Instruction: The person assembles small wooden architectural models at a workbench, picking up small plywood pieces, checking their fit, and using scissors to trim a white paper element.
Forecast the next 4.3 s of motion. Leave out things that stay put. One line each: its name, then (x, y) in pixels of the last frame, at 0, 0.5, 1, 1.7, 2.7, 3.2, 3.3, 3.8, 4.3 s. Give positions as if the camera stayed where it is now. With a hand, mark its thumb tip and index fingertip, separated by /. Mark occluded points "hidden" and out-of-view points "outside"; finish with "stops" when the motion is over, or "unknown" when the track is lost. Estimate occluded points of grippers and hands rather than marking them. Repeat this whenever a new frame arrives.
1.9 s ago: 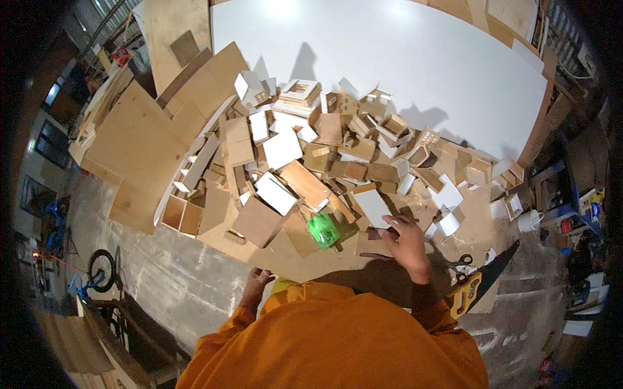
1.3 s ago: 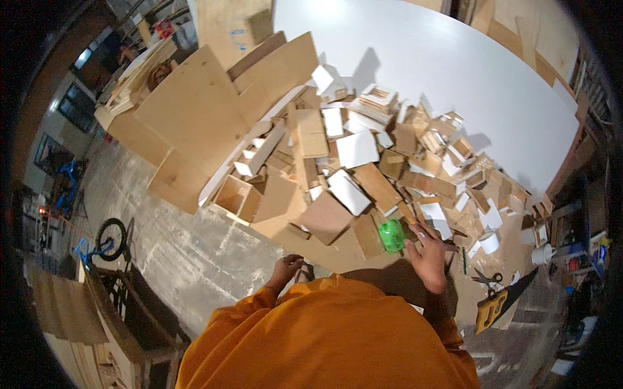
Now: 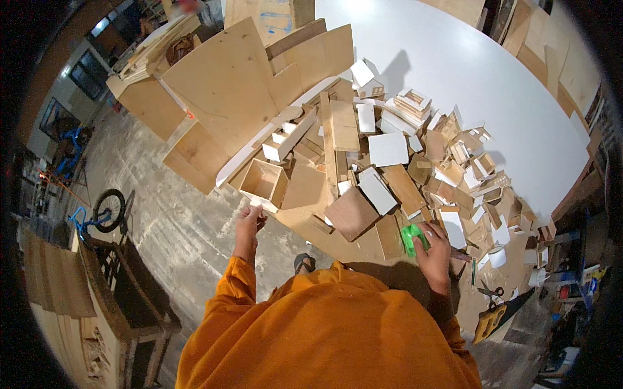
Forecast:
left hand: (259, 206)/(258, 213) (256, 211)/(260, 214) (260, 214)/(264, 218) (252, 207)/(255, 214) (250, 208)/(257, 214) (268, 219)/(277, 217) (269, 219)/(279, 219) (290, 234)/(298, 232) (310, 249)/(303, 235)
right hand: (418, 239)/(421, 224) (419, 240)/(422, 225) (417, 240)/(420, 226) (416, 242)/(420, 227) (440, 247)/(447, 234) (451, 250)/(462, 241) (460, 249)/(465, 244) (442, 234)/(456, 221) (404, 217)/(410, 195)

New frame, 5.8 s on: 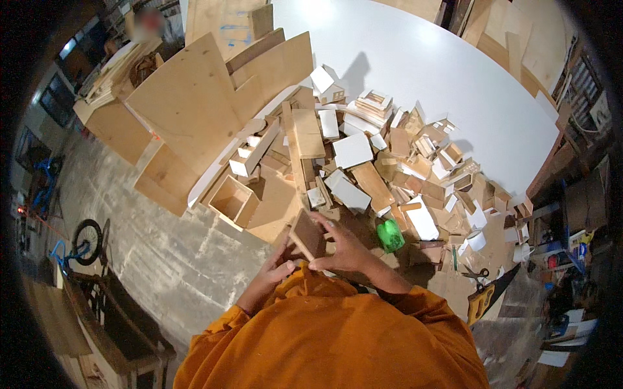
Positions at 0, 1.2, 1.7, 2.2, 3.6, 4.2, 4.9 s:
brown square plywood panel: (307, 234) (311, 226) (322, 233) (338, 243) hidden (333, 246) (307, 248)
white square panel: (352, 150) (358, 169) (354, 234) (366, 246) (351, 243) (364, 204) (342, 162)
left hand: (293, 260)/(296, 238) (284, 210)/(316, 208) (326, 226)/(358, 220) (328, 222)/(373, 223) (315, 240)/(343, 234) (313, 227)/(339, 227) (292, 243)/(307, 241)
right hand: (312, 265)/(315, 214) (380, 175)/(376, 178) (365, 255)/(382, 209) (374, 271)/(375, 212) (359, 274)/(378, 207) (365, 234)/(380, 190) (297, 182)/(311, 143)

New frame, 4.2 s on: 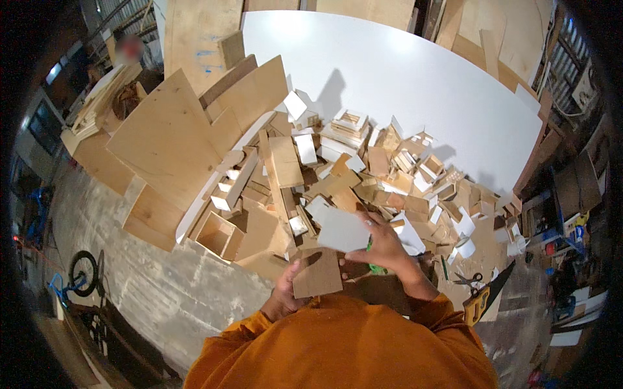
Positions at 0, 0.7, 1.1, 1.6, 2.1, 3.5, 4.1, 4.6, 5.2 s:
brown square plywood panel: (317, 272) (295, 275) (294, 277) (293, 283) (292, 283) (281, 282) (283, 279) stops
white square panel: (344, 230) (327, 196) stops
long wooden strip: (272, 177) (270, 175) (269, 173) (277, 175) (252, 164) (231, 164) stops
light rectangular plywood board: (286, 161) (286, 161) (284, 158) (288, 156) hidden hidden (318, 182) (307, 174) (307, 174)
left hand: (297, 257)/(323, 253) (279, 272)/(295, 267) (278, 272)/(290, 266) (279, 278)/(288, 270) (278, 280)/(286, 274) (265, 280)/(276, 273) (267, 280)/(277, 272) (266, 278)/(277, 270) (266, 274)/(275, 267)
right hand: (349, 257)/(360, 212) (280, 211)/(290, 171) (276, 208)/(289, 165) (289, 199)/(293, 163) (253, 158)/(264, 141) (276, 168)/(283, 156) (301, 189)/(295, 175) (281, 164)/(291, 146) (269, 210)/(274, 192)

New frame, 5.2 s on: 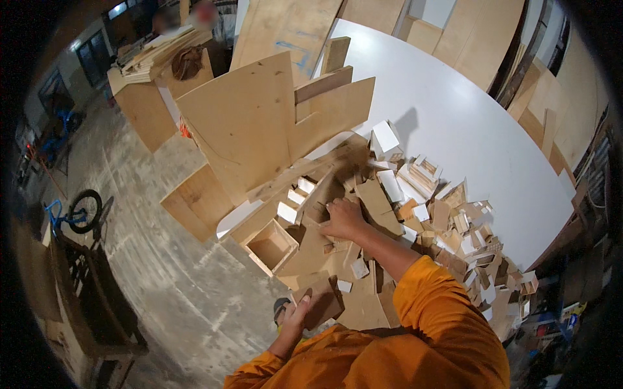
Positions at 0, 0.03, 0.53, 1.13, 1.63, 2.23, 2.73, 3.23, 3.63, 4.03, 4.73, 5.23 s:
brown square plywood panel: (318, 301) (318, 301) (315, 301) (314, 301) (314, 301) (316, 300) (318, 300) (334, 287) (347, 284) (354, 288) (348, 282) (355, 280)
small plywood offcut: (324, 226) (324, 227) (373, 230) (398, 231) (406, 244) (406, 244) (406, 244) hidden hidden hidden hidden hidden
small tan plywood rectangle: hidden hidden (339, 230) (339, 230) (339, 230) (317, 226) (316, 226) (395, 241) (420, 249) (426, 276) hidden hidden
left hand: (305, 297)/(312, 290) (305, 297)/(310, 289) (302, 296)/(309, 291) (300, 296)/(307, 290) (300, 296)/(308, 292) (301, 295)/(307, 290) (306, 295)/(312, 291) (331, 286)/(332, 280) (344, 270)/(346, 265) (346, 274)/(341, 253) (339, 270)/(337, 250) (345, 271)/(347, 253)
right hand: (322, 230)/(332, 213) (324, 231)/(333, 215) (377, 225)/(382, 230) (406, 229)/(400, 227) (424, 235)/(411, 229) (309, 233)/(311, 222) (325, 238)/(329, 221) (411, 238)/(405, 253) (436, 248)/(421, 267) (446, 267)/(432, 281) (449, 318)/(447, 310) (398, 309)/(418, 286)

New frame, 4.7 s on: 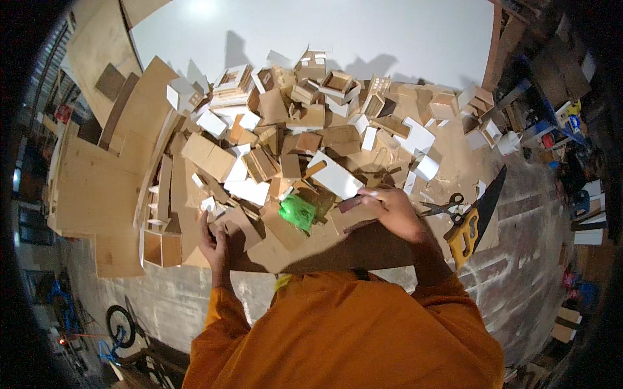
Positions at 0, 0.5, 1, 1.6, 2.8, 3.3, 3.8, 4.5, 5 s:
green plastic container: (297, 212) (296, 208) (369, 155) (353, 157) (365, 156) stops
small square plywood block: (290, 166) (290, 166) (290, 166) (290, 166) (265, 166) (297, 159) (297, 178) (315, 229) (323, 239)
left hand: (218, 227)/(205, 213) (223, 225)/(214, 208) (224, 222)/(217, 207) (228, 225)/(218, 209) (233, 225)/(218, 210) (230, 225)/(215, 210) (230, 225)/(216, 211) (229, 224)/(212, 209) (259, 249)/(243, 231)
right hand: (365, 202)/(359, 193) (299, 224)/(299, 189) (364, 169)/(382, 142) (348, 166)/(352, 140) (262, 180)/(256, 157) (288, 158)/(288, 133) (303, 194)/(295, 162) (324, 244)/(304, 215) (330, 254)/(311, 225)

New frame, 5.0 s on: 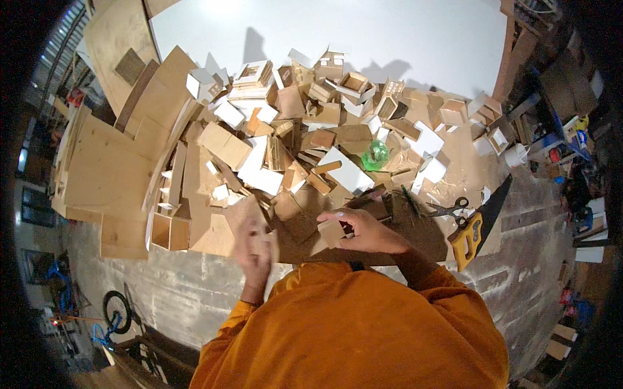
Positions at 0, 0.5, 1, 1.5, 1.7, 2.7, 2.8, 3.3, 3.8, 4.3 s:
white rectangular panel: (345, 171) (345, 171) (336, 170) (340, 169) (341, 164) (329, 190) (333, 188) (352, 205) (350, 212) (341, 193)
small square plywood block: (331, 231) (316, 242) (296, 237) (295, 233) (295, 231) (324, 234) (321, 235) (320, 238) (330, 241) (316, 246)
left hand: (267, 239)/(253, 220) (324, 248)/(325, 237) (291, 234)/(302, 232) (287, 230)/(299, 225) (290, 228)/(300, 222) (335, 250)/(299, 203) (333, 251)/(299, 203) (329, 253)/(319, 215) (339, 257)/(313, 211) (325, 259)/(309, 226)
right hand: (337, 248)/(321, 218) (331, 244)/(327, 230) (344, 197)/(343, 163) (349, 182)/(344, 156) (348, 179)/(349, 148) (338, 204)/(334, 191) (347, 202)/(342, 186) (355, 201)/(355, 189) (345, 218)/(343, 208) (337, 178)/(337, 169)

